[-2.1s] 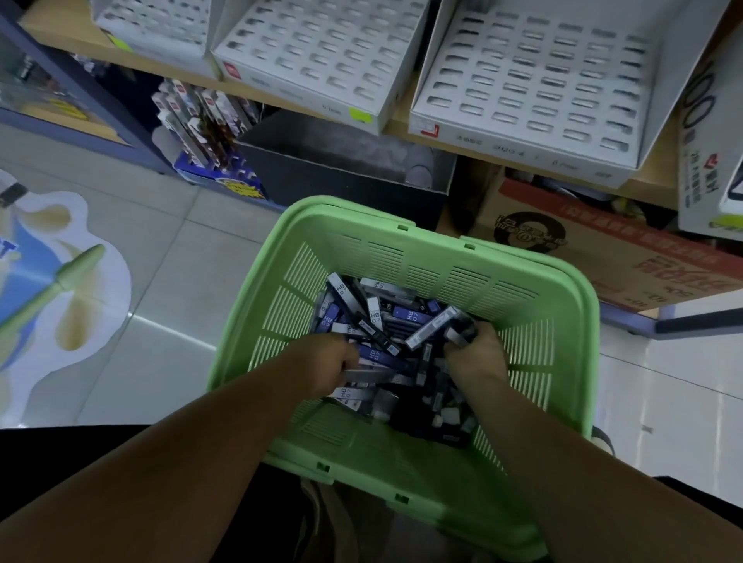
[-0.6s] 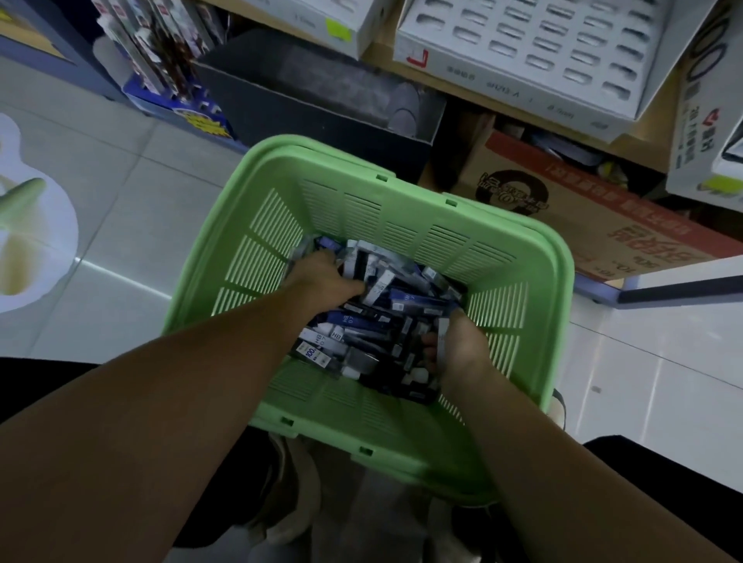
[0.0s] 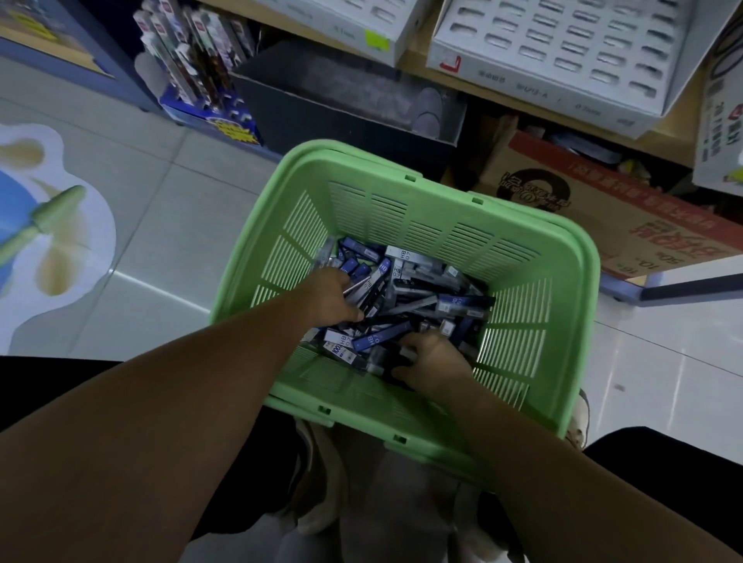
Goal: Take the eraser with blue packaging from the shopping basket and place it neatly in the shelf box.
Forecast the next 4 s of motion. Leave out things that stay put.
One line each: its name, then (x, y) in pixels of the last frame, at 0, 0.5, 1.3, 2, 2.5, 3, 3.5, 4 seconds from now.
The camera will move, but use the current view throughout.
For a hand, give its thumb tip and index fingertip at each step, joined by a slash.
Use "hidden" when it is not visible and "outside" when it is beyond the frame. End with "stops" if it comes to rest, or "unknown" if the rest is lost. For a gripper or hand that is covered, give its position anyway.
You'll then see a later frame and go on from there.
blue HB refill case: hidden hidden hidden hidden (352, 292) (348, 188) hidden outside
black 100-lead case with white cap: hidden hidden hidden hidden (408, 317) (459, 253) (697, 3) (588, 17)
gray HB refill case: hidden hidden hidden hidden (437, 334) (497, 283) (715, 162) outside
left hand: (365, 316)/(344, 280) (343, 328)/(335, 318) (328, 348)/(325, 326) (328, 350)/(336, 326) (350, 327)/(341, 315) (383, 268)/(375, 276) outside outside
right hand: (394, 370)/(399, 343) (393, 360)/(399, 348) (392, 371)/(407, 350) (408, 356)/(415, 352) (411, 320)/(404, 320) (460, 250)/(412, 203) (686, 32)/(576, 40) (675, 57)/outside

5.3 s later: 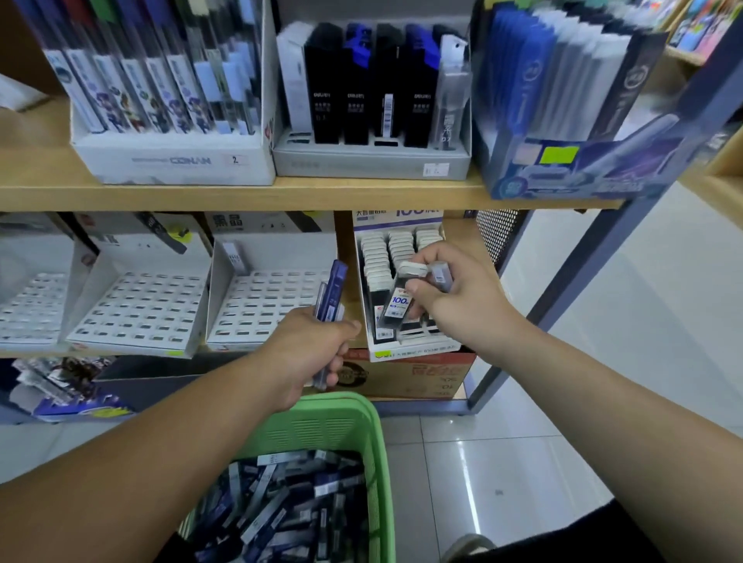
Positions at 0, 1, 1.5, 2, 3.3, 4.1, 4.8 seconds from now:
blue HB refill case: (332, 296) (338, 302) (355, 309) (338, 295) (312, 357) (271, 273) (351, 291)
black 100-lead case with white cap: (401, 297) (385, 319) stops
black 100-lead case with white cap: hidden hidden (329, 383) (340, 372) (371, 305) (353, 348) (419, 296)
gray HB refill case: (440, 276) (414, 293) (409, 281) (433, 306) (440, 275) (393, 307) (451, 274)
left hand: (360, 326)/(346, 339) (374, 326)/(357, 343) (392, 348)/(367, 353) (380, 319)/(371, 339) (324, 381)/(327, 375) (324, 302)/(309, 304) (374, 303)/(366, 328)
right hand: (413, 283)/(413, 271) (387, 307)/(383, 285) (368, 289)/(363, 276) (401, 249)/(396, 276) (400, 276)/(403, 292) (353, 342)/(358, 321) (426, 286)/(429, 272)

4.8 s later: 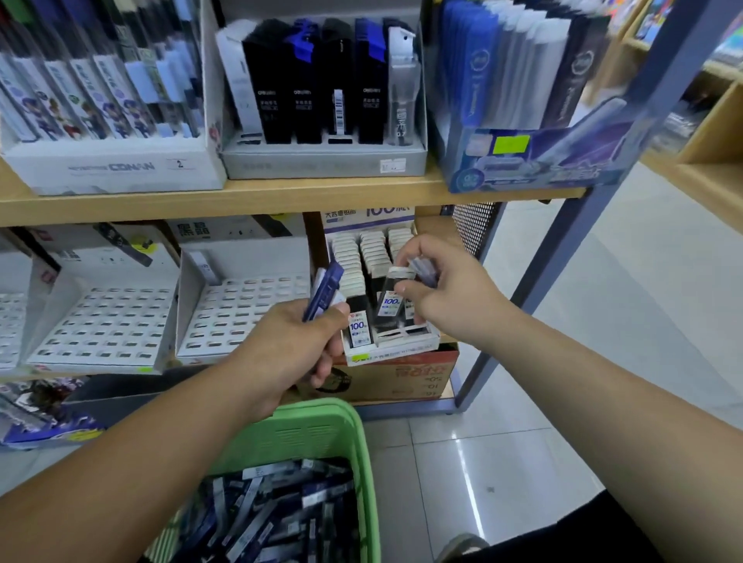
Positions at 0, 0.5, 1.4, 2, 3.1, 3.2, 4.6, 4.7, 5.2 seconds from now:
blue HB refill case: (323, 294) (323, 296) (345, 298) (344, 301) (272, 290) (221, 311) (154, 317) (160, 320) (150, 307)
gray HB refill case: (424, 272) (417, 280) (401, 299) (404, 284) (375, 257) (357, 255) (233, 248) (225, 248) (216, 259)
gray HB refill case: hidden hidden hidden (361, 286) (292, 297) (261, 303) (130, 269) (125, 270) (123, 274)
gray HB refill case: hidden hidden (358, 309) hidden (272, 338) (235, 334) hidden hidden hidden
left hand: (346, 305)/(340, 331) (344, 308)/(340, 331) (368, 312)/(368, 332) (373, 329)/(365, 334) (282, 291)/(301, 335) (227, 284)/(267, 339) (179, 329)/(163, 338) (184, 328)/(169, 335) (177, 320)/(156, 325)
right hand: (399, 285)/(401, 270) (399, 291)/(393, 278) (388, 251)/(367, 271) (365, 268)/(363, 290) (337, 264)/(334, 251) (317, 264)/(313, 252) (204, 260)/(199, 255) (197, 260)/(193, 256) (194, 262)/(196, 253)

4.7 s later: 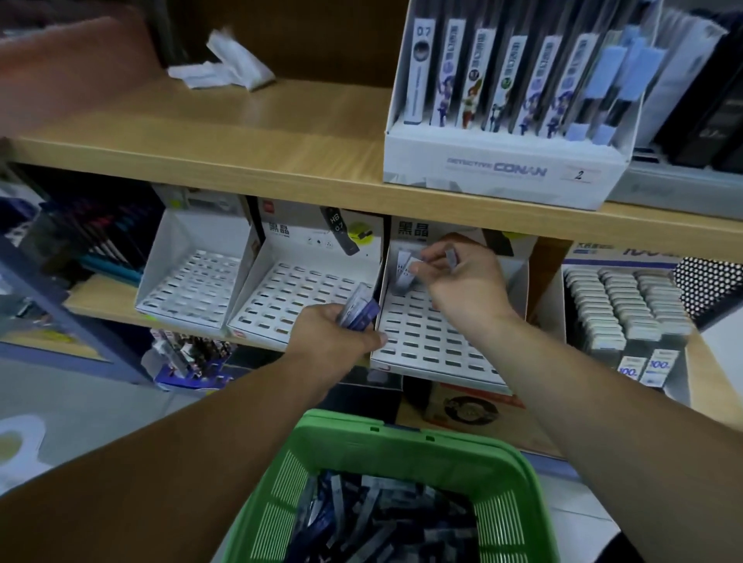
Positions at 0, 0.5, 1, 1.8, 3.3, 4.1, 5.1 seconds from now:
blue HB refill case: (363, 317) (364, 304) (381, 312) (400, 306) (418, 280) (413, 280) hidden
gray HB refill case: (452, 258) (429, 265) (436, 278) (482, 292) (444, 267) (436, 270) (435, 272)
gray HB refill case: (353, 304) (352, 292) (381, 293) (361, 286) (365, 297) (364, 295) (404, 290)
gray HB refill case: hidden hidden hidden (364, 292) (366, 307) (366, 325) (360, 303)
left hand: (386, 332)/(368, 335) (386, 323)/(368, 324) (412, 319)/(397, 326) (377, 293)/(378, 314) (369, 328)/(379, 323) (380, 318)/(387, 320) (358, 311)/(363, 324)
right hand: (411, 263)/(419, 259) (408, 264)/(407, 255) (386, 294)/(397, 298) (429, 282)/(434, 286) (427, 265)/(421, 262) (419, 268)/(412, 259) (405, 274)/(404, 269)

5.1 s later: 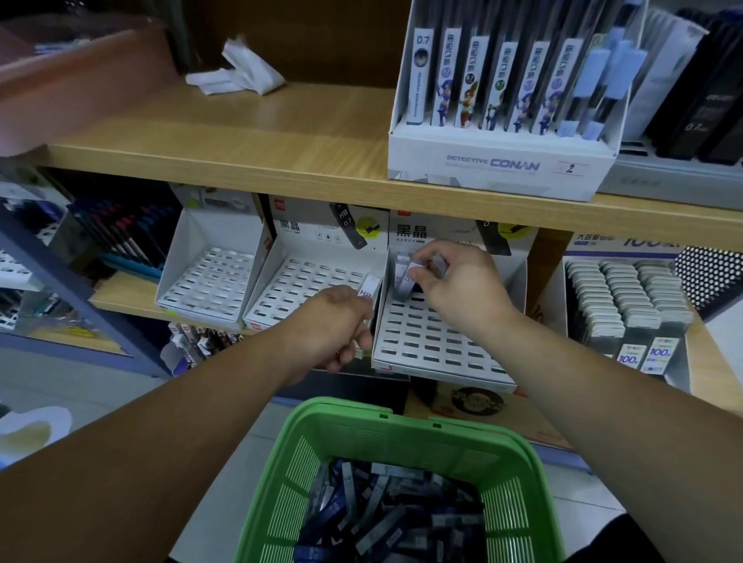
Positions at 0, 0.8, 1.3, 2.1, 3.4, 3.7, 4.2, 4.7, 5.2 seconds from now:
gray HB refill case: (439, 265) (423, 271) (452, 254) (434, 271) (404, 292) (400, 298) (393, 282) stops
gray HB refill case: (367, 295) (380, 286) (405, 286) (399, 292) (399, 292) (399, 292) (399, 292) (399, 292) hidden
left hand: (365, 302)/(370, 315) (368, 313)/(366, 302) (384, 343)/(373, 330) (382, 334)/(372, 326) (377, 347)/(366, 331) (376, 348)/(366, 332) (380, 375)/(374, 365) (364, 550)/(358, 527) (365, 561)/(359, 536)
right hand: (410, 267)/(409, 262) (408, 276)/(396, 259) (410, 265)/(416, 259) (412, 262)/(401, 265) (413, 279)/(408, 270) (402, 286)/(397, 271) (399, 330)/(401, 320) (403, 546)/(413, 501) outside/(429, 493)

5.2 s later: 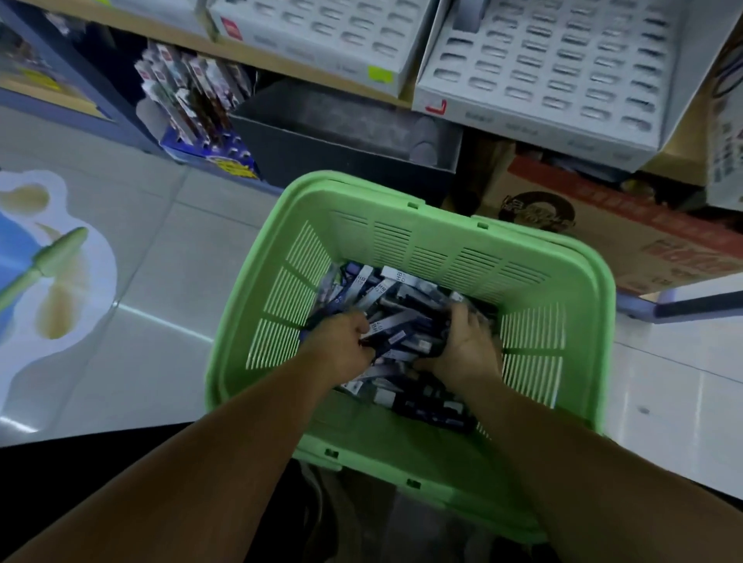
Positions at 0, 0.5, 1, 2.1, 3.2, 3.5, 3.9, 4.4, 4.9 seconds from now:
bunch of blue and gray refill cases: hidden hidden (454, 323) (485, 356) (470, 355) (472, 359) (467, 358) (487, 341) (669, 297)
bunch of gray and blue refill cases: hidden hidden hidden (381, 294) hidden hidden (374, 306) (391, 289) (465, 91)
left hand: (372, 352)/(369, 332) (408, 354)/(387, 293) (415, 336)/(395, 298) (378, 343)/(373, 315) (369, 394)/(371, 382) (365, 394)/(366, 378) (390, 325)/(380, 315) (437, 287)/(425, 297) (646, 55)/(564, 111)
right hand: (408, 366)/(449, 307) (432, 341)/(448, 318) (451, 317)/(459, 322) (479, 368)/(465, 349) (447, 360)/(445, 349) (445, 358)/(444, 355) (449, 360)/(447, 351) (445, 334)/(457, 334) (535, 295)/(566, 277)

